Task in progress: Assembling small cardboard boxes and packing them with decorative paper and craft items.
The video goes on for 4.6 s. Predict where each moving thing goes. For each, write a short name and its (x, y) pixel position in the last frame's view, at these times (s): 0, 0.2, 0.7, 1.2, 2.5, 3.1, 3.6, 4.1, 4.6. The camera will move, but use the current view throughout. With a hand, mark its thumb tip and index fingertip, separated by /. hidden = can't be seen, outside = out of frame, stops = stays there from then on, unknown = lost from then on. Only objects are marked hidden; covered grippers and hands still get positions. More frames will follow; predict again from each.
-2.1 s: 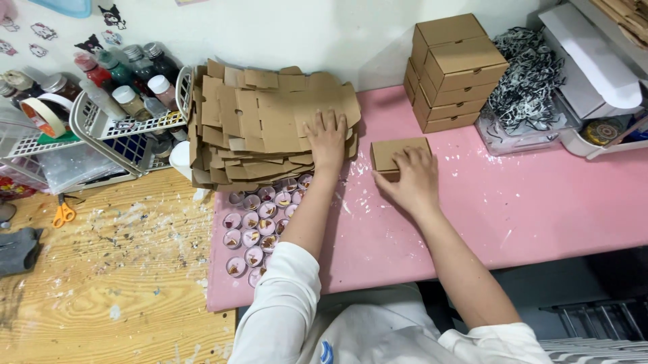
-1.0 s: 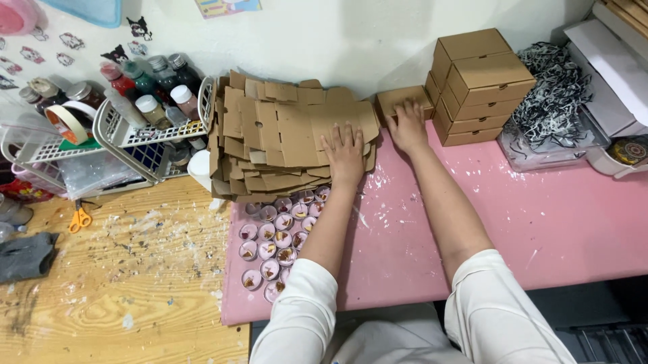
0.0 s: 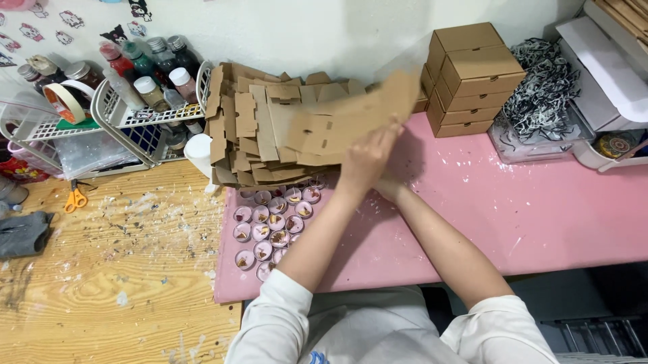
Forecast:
fold-up brown cardboard box: (349, 119) (371, 121) (397, 109) (396, 110) (389, 146) (381, 143) (382, 148) (357, 122) (360, 123)
left hand: (395, 133)/(391, 124) (412, 152)/(408, 140) (374, 153)/(377, 138) (325, 136)/(323, 118) (373, 194)/(358, 118) (366, 163)/(333, 111) (360, 217)/(338, 117) (356, 158)/(341, 134) (343, 164)/(327, 133)
right hand: (356, 169)/(359, 153) (361, 166)/(379, 143) (407, 136)/(391, 137) (419, 127)/(413, 122) (409, 144)/(411, 147) (421, 147)/(417, 114) (415, 157)/(408, 110) (391, 147)/(396, 110) (383, 157)/(399, 109)

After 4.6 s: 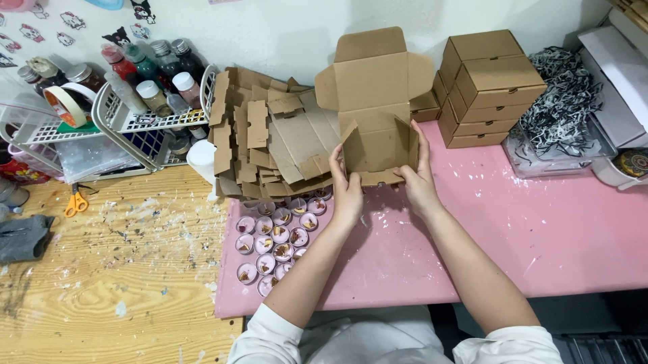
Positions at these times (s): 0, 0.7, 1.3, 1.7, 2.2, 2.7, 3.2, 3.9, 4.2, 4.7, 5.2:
fold-up brown cardboard box: (377, 136) (386, 160) (396, 177) (394, 181) (400, 182) (406, 177) (404, 195) stops
bunch of black-and-white shredded paper: hidden hidden hidden hidden hidden (558, 137) (539, 142) (469, 132) (441, 141) (395, 167) (408, 186)
left hand: (356, 176)/(340, 145) (362, 162)/(362, 156) (372, 170)/(366, 163) (378, 184)/(350, 154) (417, 202)/(409, 177) (447, 213)/(444, 192) (518, 144)/(531, 129) (450, 132)/(451, 125) (423, 140)/(426, 134) (380, 167)/(383, 160) (398, 188)/(399, 179)
right hand: (398, 171)/(416, 123) (415, 148)/(413, 144) (415, 142)/(414, 137) (408, 155)/(433, 141) (552, 128)/(602, 108) (559, 140)/(560, 134) (537, 153)/(558, 120) (582, 153)/(606, 120) (494, 164)/(497, 143) (578, 145)/(600, 130) (445, 185)/(440, 150)

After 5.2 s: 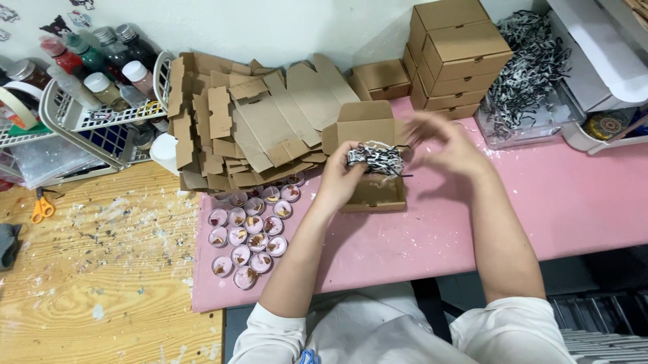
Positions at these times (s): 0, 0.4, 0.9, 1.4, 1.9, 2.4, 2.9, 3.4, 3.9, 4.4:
fold-up brown cardboard box: (370, 177) (370, 177) (372, 164) (376, 166) (376, 166) (379, 167) (380, 168) (381, 169) (370, 174) (370, 174)
bunch of black-and-white shredded paper: (377, 159) (376, 176) (381, 184) (390, 184) (387, 187) (389, 188) (391, 187) (392, 189) (373, 195) (373, 195)
small clear plastic bag: hidden hidden hidden hidden hidden hidden (527, 108) (539, 96) (457, 133) (373, 145)
left hand: (367, 161)/(367, 153) (359, 176)/(361, 166) (379, 201)/(380, 196) (389, 204)/(386, 192) (387, 205)/(381, 201) (388, 205)/(386, 201) (389, 206)/(386, 196) (391, 209)/(389, 196) (399, 173)/(382, 144) (346, 143)/(354, 143)
right hand: (414, 155)/(407, 118) (389, 184)/(379, 166) (436, 148)/(441, 130) (451, 131)/(452, 129) (516, 120)/(520, 113) (508, 132)/(516, 114) (513, 112)/(532, 98) (543, 97)/(548, 98) (463, 140)/(463, 134) (437, 147)/(438, 145)

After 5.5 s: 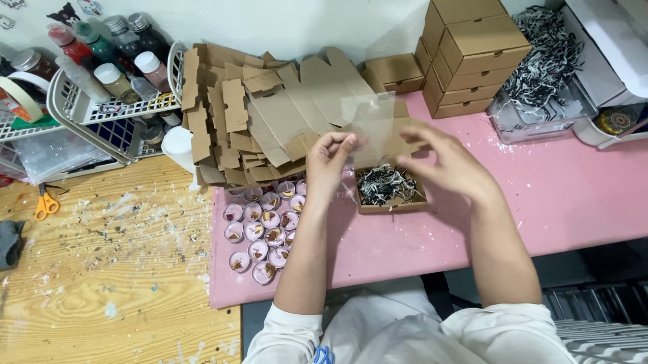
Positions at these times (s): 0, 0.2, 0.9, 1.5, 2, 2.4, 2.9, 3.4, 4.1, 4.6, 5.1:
bunch of black-and-white shredded paper: (387, 185) (387, 185) (387, 185) (387, 185) (387, 185) (372, 185) (374, 192) stops
small clear plastic bag: (367, 131) (371, 132) (381, 150) (360, 175) (366, 186) (331, 159) (299, 126) (313, 133) (328, 159) (364, 200) (364, 207)
lilac tealight candle: (290, 240) (290, 240) (290, 240) (290, 240) (290, 240) (290, 240) (290, 240) (300, 236) (350, 182) (365, 162) (360, 166)
left hand: (351, 138)/(353, 139) (357, 141)/(359, 139) (382, 183)/(381, 140) (358, 155)/(358, 153) (365, 165)/(365, 155) (314, 136)/(315, 134) (291, 134)/(285, 131) (313, 140)/(308, 134) (317, 149)/(314, 142) (358, 193)/(359, 183) (360, 190)/(357, 182)
right hand: (398, 169)/(396, 136) (383, 152)/(385, 123) (390, 142)/(393, 124) (377, 165)/(380, 150) (379, 167)/(381, 160) (383, 187)/(380, 191) (347, 206)/(350, 193) (304, 253)/(306, 225) (358, 201)/(352, 167) (378, 174)/(372, 144) (375, 175)/(366, 152)

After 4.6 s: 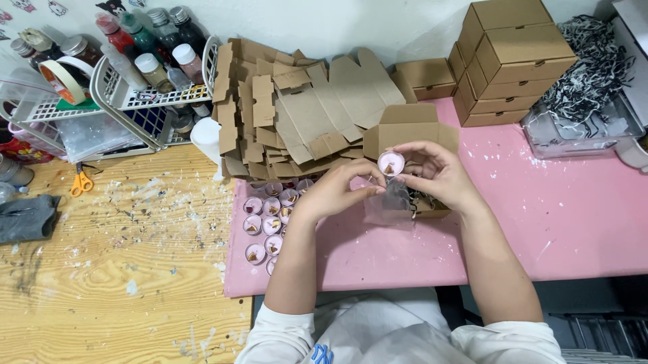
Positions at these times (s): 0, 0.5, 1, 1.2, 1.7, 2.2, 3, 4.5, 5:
small clear plastic bag: (386, 202) (385, 209) (379, 186) (381, 168) (409, 175) (408, 187) (413, 186) hidden hidden
lilac tealight candle: (391, 164) (385, 167) (379, 195) (386, 175) (419, 179) (419, 192) (422, 193) hidden hidden
left hand: (381, 195)/(382, 184) (383, 192)/(381, 184) (382, 177)/(380, 169) (369, 154)/(369, 148) (381, 167)/(379, 148) (389, 191)/(383, 176) (397, 216)/(386, 164) (403, 167)/(376, 127) (386, 157)/(380, 138)
right hand: (402, 177)/(399, 147) (399, 178)/(392, 154) (397, 180)/(392, 156) (407, 182)/(400, 172) (440, 165)/(436, 152) (430, 184)/(430, 170) (445, 170)/(443, 169) (438, 159)/(444, 136) (434, 161)/(435, 146)

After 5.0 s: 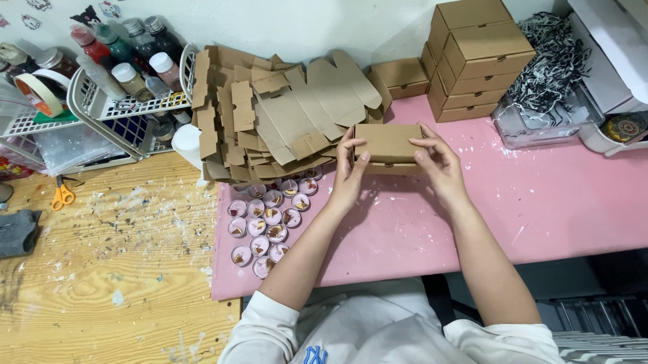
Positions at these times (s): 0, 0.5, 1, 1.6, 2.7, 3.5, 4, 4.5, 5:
fold-up brown cardboard box: (389, 147) (383, 144) (418, 118) (409, 51) (400, 49) (375, 46) stops
flat cardboard box blank: (314, 107) (314, 107) (314, 107) (314, 107) (314, 107) (284, 92) (283, 92) (291, 40) (405, 82)
left hand: (367, 155)/(361, 137) (357, 155)/(359, 151) (370, 155)/(372, 141) (348, 158)/(333, 140) (347, 162)/(326, 141) (342, 149)/(323, 127) (350, 155)/(329, 129) (362, 144)/(355, 122) (308, 127)/(320, 123)
right hand: (415, 156)/(414, 142) (417, 147)/(411, 142) (438, 128)/(429, 127) (427, 56)/(423, 78) (393, 67)/(402, 74) (357, 99)/(369, 93) (342, 118)/(343, 112) (392, 78)/(393, 68) (477, 91)/(480, 81)

